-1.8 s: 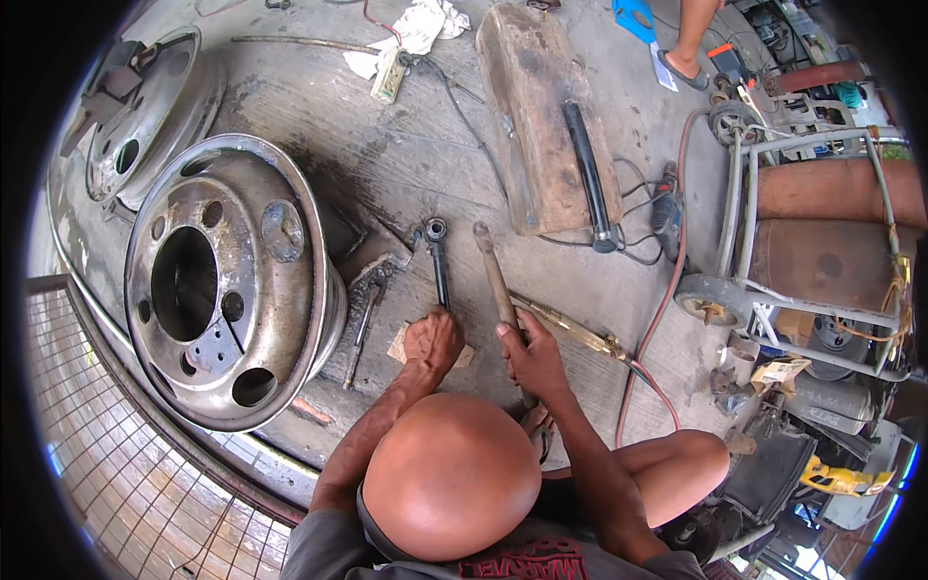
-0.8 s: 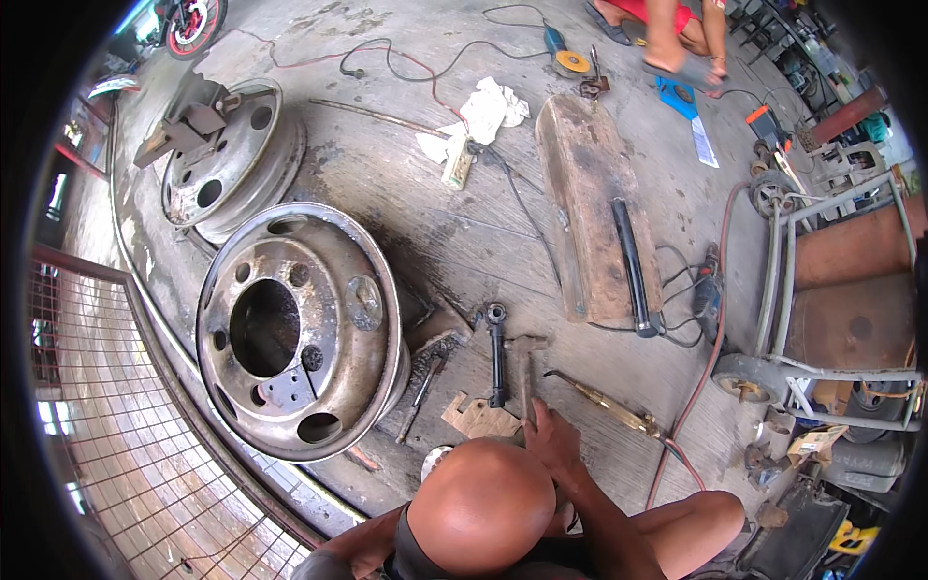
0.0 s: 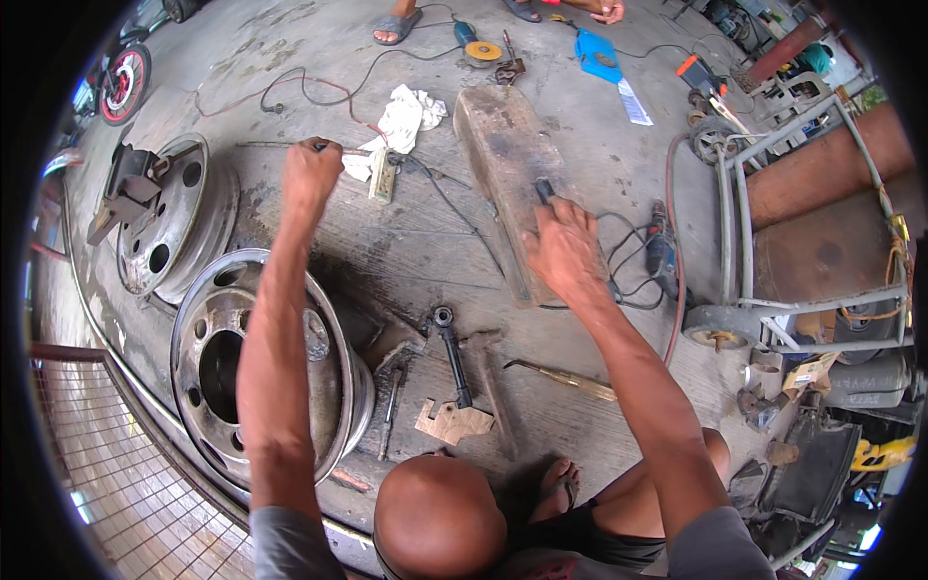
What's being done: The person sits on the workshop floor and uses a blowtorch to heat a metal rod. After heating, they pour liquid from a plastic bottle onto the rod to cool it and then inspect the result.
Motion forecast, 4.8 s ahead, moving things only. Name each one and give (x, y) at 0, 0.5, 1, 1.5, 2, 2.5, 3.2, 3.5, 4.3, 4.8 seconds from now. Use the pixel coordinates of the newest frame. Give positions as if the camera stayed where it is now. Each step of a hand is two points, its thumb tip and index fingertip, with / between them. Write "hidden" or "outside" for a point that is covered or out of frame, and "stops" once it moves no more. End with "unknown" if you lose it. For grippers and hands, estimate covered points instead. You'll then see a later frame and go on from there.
patterned cigarette lighter: (320, 146) hidden hidden hidden hidden (211, 63) (230, 62) (239, 61) (152, 61) (152, 61)
long rusty metal rod: (283, 144) (283, 144) (283, 144) (283, 144) (283, 144) (283, 144) (283, 144) (297, 113) (347, 31) outside
left hand: (337, 149)/(335, 158) (337, 206)/(342, 182) (295, 208)/(299, 207) (303, 205)/(294, 210) (240, 163)/(252, 158) (254, 77)/(257, 94) (248, 88)/(239, 129) (244, 97)/(247, 102) (331, 50)/(290, 26) outside
right hand: (526, 234)/(540, 214) (584, 360)/(580, 333) (582, 386)/(582, 362) (588, 395)/(591, 373) (585, 404)/(586, 377) (590, 438)/(593, 410) (558, 455)/(559, 440) (580, 414)/(579, 403) (552, 378)/(552, 361) (567, 373)/(567, 352)

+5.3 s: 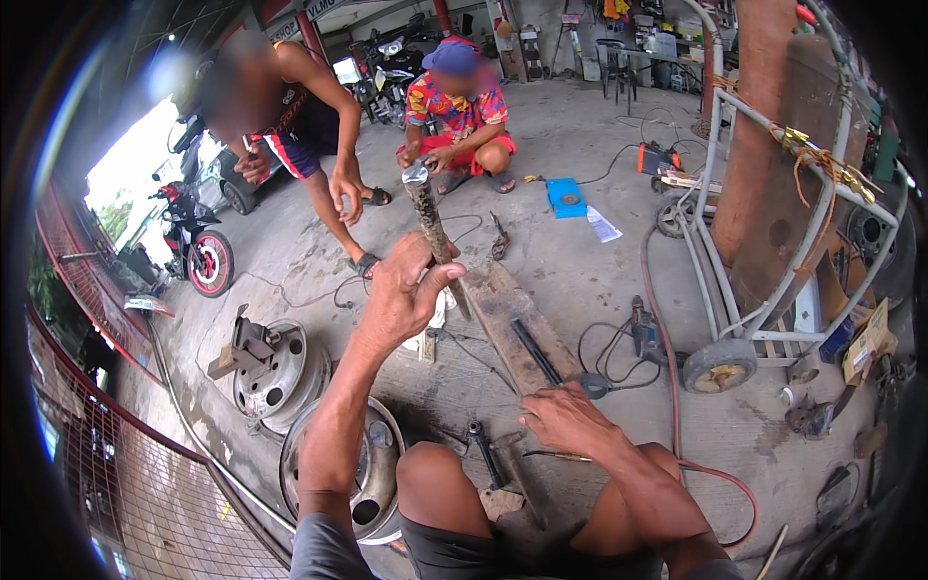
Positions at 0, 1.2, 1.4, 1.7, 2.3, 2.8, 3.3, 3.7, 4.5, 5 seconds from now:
patterned cigarette lighter: (317, 301) (317, 301) (317, 301) (317, 301) (317, 301) (300, 296) (330, 332) (379, 357) (417, 363) (425, 372)
long rusty metal rod: (439, 246) (512, 355) (503, 353) (471, 343) (475, 351) (479, 352) (477, 354) (463, 359) (474, 354) (489, 365)
left hand: (461, 269)/(445, 257) (457, 395)/(465, 375) (459, 338)/(446, 330) (472, 332)/(458, 337) (265, 293)/(296, 283) (286, 280)/(286, 274) (317, 314)/(327, 303) (400, 339)/(410, 347) (447, 367)/(435, 362) (443, 378)/(431, 368)
right hand: (526, 421)/(532, 414) (460, 293)/(458, 319) (464, 330)/(469, 353) (446, 365)/(463, 361) (452, 387)/(462, 384) (453, 393)/(463, 389) (451, 394)/(461, 391) (450, 401)/(457, 396) (450, 403)/(463, 398) (451, 409)/(464, 401)

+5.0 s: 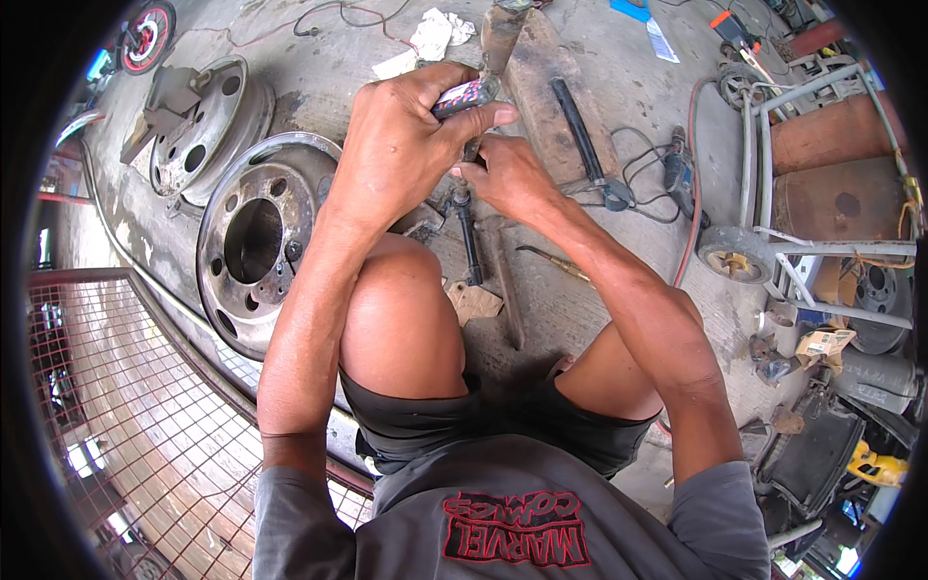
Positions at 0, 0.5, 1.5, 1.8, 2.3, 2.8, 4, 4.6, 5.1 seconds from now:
patterned cigarette lighter: (464, 97) (490, 104) (499, 126) (484, 131) (460, 124) (431, 144) (295, 178) (452, 310) (448, 285)
long rusty metal rod: (481, 123) (510, 83) (518, 90) (502, 99) (448, 107) (388, 163) (280, 241) (489, 271) (457, 280)
brass blowtorch: (568, 268) (568, 268) (568, 268) (568, 268) (568, 268) (588, 282) (604, 267) (588, 286) (626, 265)
left hand: (500, 116)/(473, 95) (507, 121)/(483, 92) (507, 129)/(489, 103) (496, 132)/(488, 104) (459, 126)/(463, 101) (418, 143)/(405, 113) (289, 174)/(273, 150) (437, 319)/(430, 310) (438, 299)/(436, 297)
right hand: (457, 169)/(475, 162) (464, 171)/(487, 169) (460, 177)/(487, 171) (466, 186)/(478, 160) (625, 254)/(626, 234) (618, 329)/(626, 302) (579, 252)/(573, 229) (636, 329)/(636, 301) (666, 327)/(664, 316)

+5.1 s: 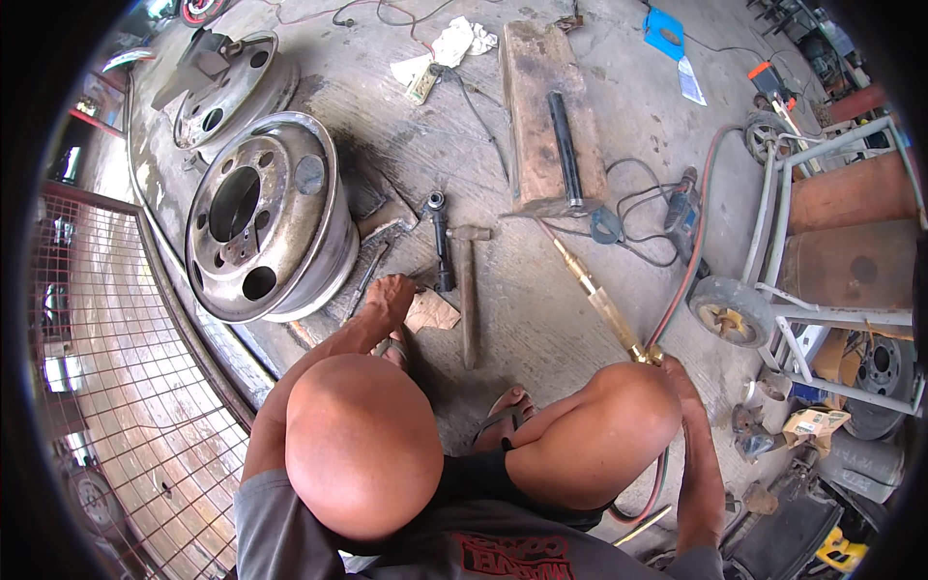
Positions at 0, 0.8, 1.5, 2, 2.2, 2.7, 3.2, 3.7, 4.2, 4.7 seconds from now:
patterned cigarette lighter: (418, 289) (447, 334) (413, 207) (408, 238) (406, 249) (394, 157) (395, 117) (408, 114) (406, 109) (405, 100)
brass blowtorch: (602, 302) (693, 226) (527, 240) (497, 227) (496, 221) (507, 228) (511, 220) (509, 227) (520, 224) (519, 219)
left hand: (406, 301)/(405, 299) (440, 347)/(442, 341) (412, 223)/(408, 216) (417, 295)/(417, 253) (418, 264)/(412, 245) (402, 166)/(394, 169) (403, 132)/(400, 133) (416, 130)/(408, 142) (411, 121)/(405, 119) (422, 98)/(412, 128)
right hand: (633, 377)/(634, 364) (663, 392)/(666, 358) (520, 388)/(549, 318) (508, 340)/(516, 313) (511, 331)/(514, 325) (534, 330)/(529, 332) (535, 332)/(534, 329) (532, 336)/(533, 336) (540, 337)/(541, 333) (540, 340)/(539, 334)

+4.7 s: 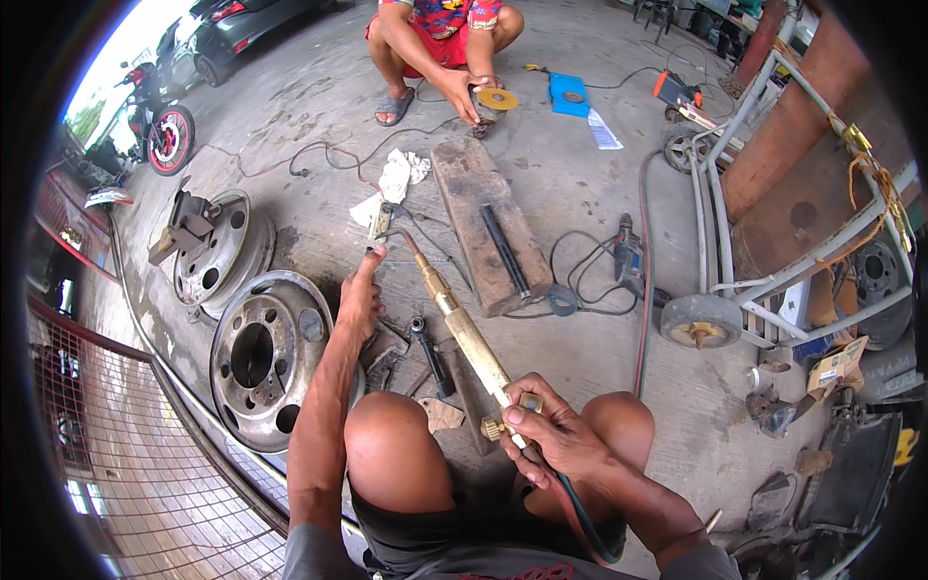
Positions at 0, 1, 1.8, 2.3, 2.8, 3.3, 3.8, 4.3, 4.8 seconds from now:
patterned cigarette lighter: (370, 252) (379, 268) hidden hidden (316, 365) (466, 400) (484, 399) (499, 398) (451, 423)
brass blowtorch: (467, 333) (476, 335) (481, 335) (495, 319) (498, 322) (509, 318) (511, 308) (521, 318) (452, 359)
left hand: (382, 251)/(381, 272) (383, 283)/(380, 282) (390, 254)/(395, 282) (438, 397)/(435, 411) (358, 354)/(347, 375) (506, 400)/(492, 395) (525, 399)/(524, 386) (536, 388)/(542, 396) (480, 400)/(501, 402)
right hand: (506, 410)/(508, 407) (508, 411)/(510, 403) (536, 401)/(537, 397) (516, 423)/(532, 387) (508, 419)/(522, 387) (528, 395)/(525, 391) (539, 375)/(533, 379) (579, 376)/(576, 379) (547, 440)/(541, 428)

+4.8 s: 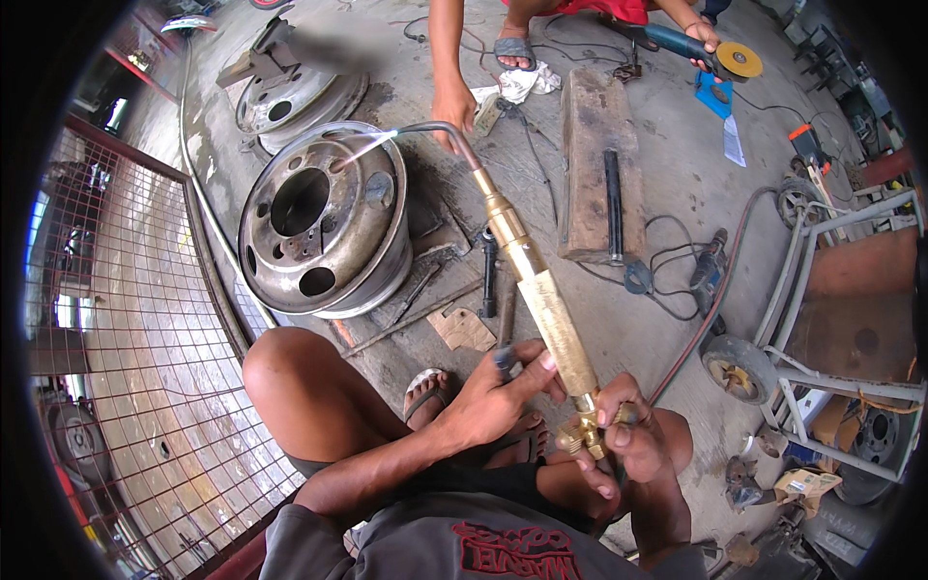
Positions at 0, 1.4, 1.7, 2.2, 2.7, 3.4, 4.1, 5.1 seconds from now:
patterned cigarette lighter: (506, 362) (347, 396) (352, 384) (369, 354) (416, 337) (582, 239) (542, 242) (530, 257)
brass blowtorch: (542, 297) (417, 353) (420, 340) (431, 306) (559, 240) (606, 269) (576, 273) (554, 292)
left hand: (552, 355)/(564, 361) (377, 362)/(418, 352) (403, 364)/(419, 345) (412, 324)/(446, 324) (489, 311)/(495, 284) (612, 236)/(605, 270) (571, 232)/(573, 259) (549, 256)/(554, 280)
right hand: (608, 432)/(603, 414) (483, 488)/(482, 459) (482, 473)/(479, 455) (488, 450)/(486, 433) (545, 417)/(597, 293) (608, 373)/(638, 306) (614, 342)/(632, 323) (571, 353)/(587, 329)

